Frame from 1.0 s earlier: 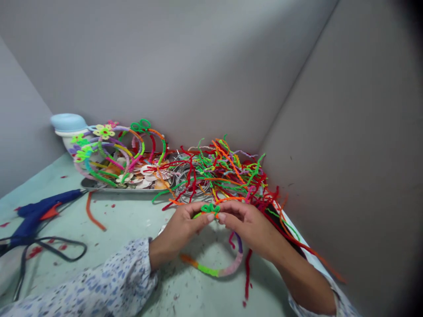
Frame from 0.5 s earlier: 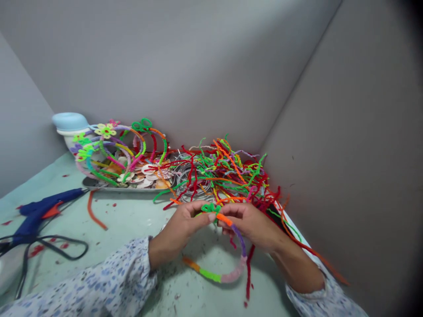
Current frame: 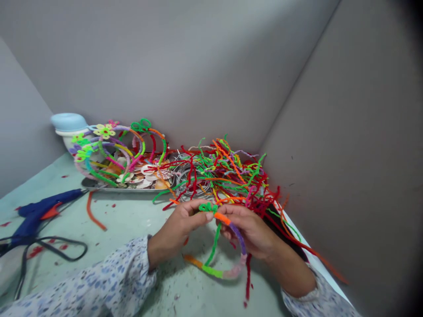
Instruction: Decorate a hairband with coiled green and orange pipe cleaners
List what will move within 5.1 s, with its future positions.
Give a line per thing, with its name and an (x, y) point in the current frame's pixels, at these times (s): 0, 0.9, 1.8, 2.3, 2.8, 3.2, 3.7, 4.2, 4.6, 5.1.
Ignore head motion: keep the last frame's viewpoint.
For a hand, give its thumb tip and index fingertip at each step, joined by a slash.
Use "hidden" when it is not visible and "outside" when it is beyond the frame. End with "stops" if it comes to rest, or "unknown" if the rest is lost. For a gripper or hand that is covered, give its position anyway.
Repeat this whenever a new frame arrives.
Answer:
multicolored wrapped hairband: (243, 249) (241, 253) (241, 255) (244, 263) (245, 259) (245, 258) (247, 262) (246, 261) (247, 264) (243, 253)
coiled green pipe cleaner: (210, 209) (211, 213) (210, 213) (210, 215) (212, 215) (212, 216) (210, 216) (214, 221) (213, 223) (212, 213)
left hand: (214, 215)/(216, 210) (216, 220)/(217, 218) (217, 220)/(219, 220) (217, 222)/(218, 221) (218, 226)/(222, 222) (216, 226)/(221, 225) (218, 223)/(218, 229) (219, 230)/(218, 237) (218, 232)/(220, 239) (219, 225)/(222, 221)

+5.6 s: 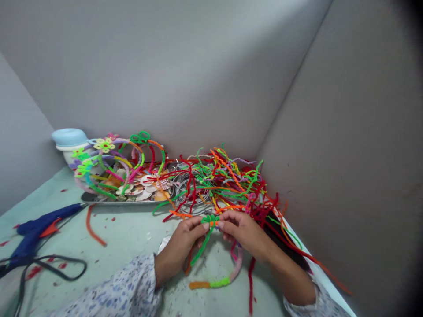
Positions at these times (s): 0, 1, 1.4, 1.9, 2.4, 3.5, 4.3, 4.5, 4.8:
multicolored wrapped hairband: (239, 259) (234, 270) (233, 272) (233, 272) (232, 271) (232, 272) (236, 259) (236, 262) (237, 266)
left hand: (212, 224)/(213, 231) (211, 227)/(211, 232) (211, 229)/(209, 236) (206, 219)/(207, 224) (206, 219)/(206, 225) (212, 232)/(215, 234) (207, 226)/(206, 230) (209, 228)/(209, 232) (210, 230)/(212, 236)
right hand: (218, 223)/(219, 226) (214, 226)/(214, 226) (214, 227)/(214, 227) (216, 226)/(216, 227) (216, 226)/(216, 227) (217, 224)/(215, 230) (214, 229)/(213, 234) (210, 235)/(210, 239) (208, 241)/(206, 243)

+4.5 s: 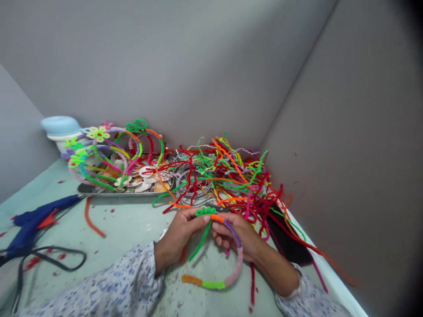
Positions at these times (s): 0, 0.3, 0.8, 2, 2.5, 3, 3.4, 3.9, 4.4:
multicolored wrapped hairband: (240, 252) (241, 256) (242, 257) (240, 254) (239, 254) (239, 258) (240, 263) stops
coiled green pipe cleaner: (206, 212) (207, 214) (207, 215) (206, 214) (207, 215) (209, 217) (210, 219) stops
left hand: (211, 218)/(212, 223) (213, 220)/(215, 226) (212, 220)/(209, 229) (213, 220)/(210, 226) (211, 220)/(209, 228) (212, 223)/(206, 232) (215, 227)/(214, 233) (216, 226)/(214, 233) (216, 228)/(218, 235)
right hand: (213, 225)/(212, 229) (210, 232)/(208, 234) (211, 232)/(210, 234) (218, 223)/(216, 224) (219, 217)/(217, 221) (221, 220)/(220, 221) (224, 218)/(224, 224) (219, 222)/(222, 229) (222, 225)/(221, 226)

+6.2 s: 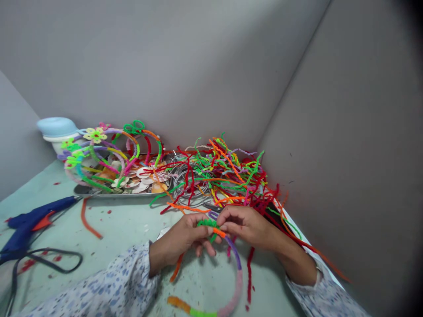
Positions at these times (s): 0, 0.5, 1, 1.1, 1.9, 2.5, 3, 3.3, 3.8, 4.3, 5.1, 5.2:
right hand: (224, 226)/(219, 227) (221, 226)/(217, 227) (221, 228)/(219, 227) (221, 228)/(218, 227) (218, 224)/(218, 227) (218, 223)/(217, 229) (218, 222)/(218, 228) (219, 224)/(220, 231) (218, 226)/(223, 236) (214, 226)/(216, 230) (216, 220)/(219, 226) (216, 221)/(218, 226)

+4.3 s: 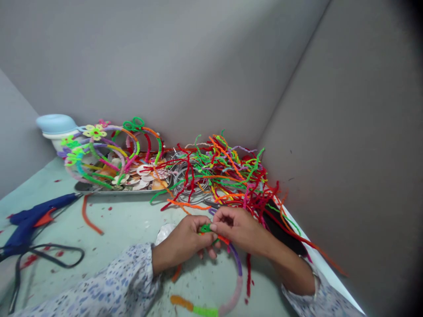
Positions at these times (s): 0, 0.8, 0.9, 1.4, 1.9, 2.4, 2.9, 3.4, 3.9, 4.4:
multicolored wrapped hairband: (240, 273) (241, 260) (240, 260) (238, 249) (238, 255) (234, 260) (233, 257) (234, 255) (236, 251) (236, 250)
coiled green pipe cleaner: (206, 229) (206, 219) (206, 220) (204, 213) (205, 215) (206, 219) (205, 218) (206, 218) (205, 213) (204, 212)
left hand: (219, 235)/(219, 235) (215, 226)/(213, 231) (215, 226)/(212, 232) (210, 218)/(212, 224) (212, 222)/(212, 227) (211, 225)/(213, 229) (210, 226)/(212, 230) (210, 224)/(214, 227) (210, 218)/(212, 223) (211, 217)/(212, 223)
right hand: (214, 223)/(216, 227) (216, 218)/(218, 224) (216, 218)/(218, 224) (219, 217)/(216, 227) (217, 229)/(217, 229) (221, 222)/(218, 220) (226, 221)/(221, 224) (226, 219)/(223, 224) (223, 216)/(224, 220) (225, 216)/(225, 221)

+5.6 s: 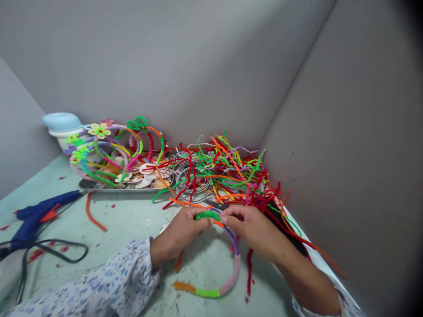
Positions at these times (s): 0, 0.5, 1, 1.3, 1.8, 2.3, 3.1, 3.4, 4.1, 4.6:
multicolored wrapped hairband: (237, 256) (236, 256) (239, 254) (238, 253) (233, 249) (231, 250) (226, 251) (225, 252) (227, 257) (226, 260)
coiled green pipe cleaner: (208, 215) (207, 214) (209, 214) (209, 214) (211, 207) (212, 204) (211, 207) (212, 207) (214, 210) (213, 212)
left hand: (213, 221)/(216, 224) (212, 221)/(215, 225) (214, 219)/(216, 222) (217, 223)/(219, 219) (213, 216)/(212, 209) (208, 209)/(208, 206) (208, 211)/(207, 210) (208, 210)/(206, 208) (209, 213)/(208, 212) (207, 215)/(208, 213)
right hand: (222, 219)/(221, 224) (230, 222)/(218, 221) (230, 219)/(222, 217) (222, 216)/(216, 214) (218, 213)/(214, 209) (213, 208)/(210, 206) (212, 209)/(211, 210) (213, 210)/(211, 208) (214, 212)/(210, 211) (214, 214)/(210, 211)

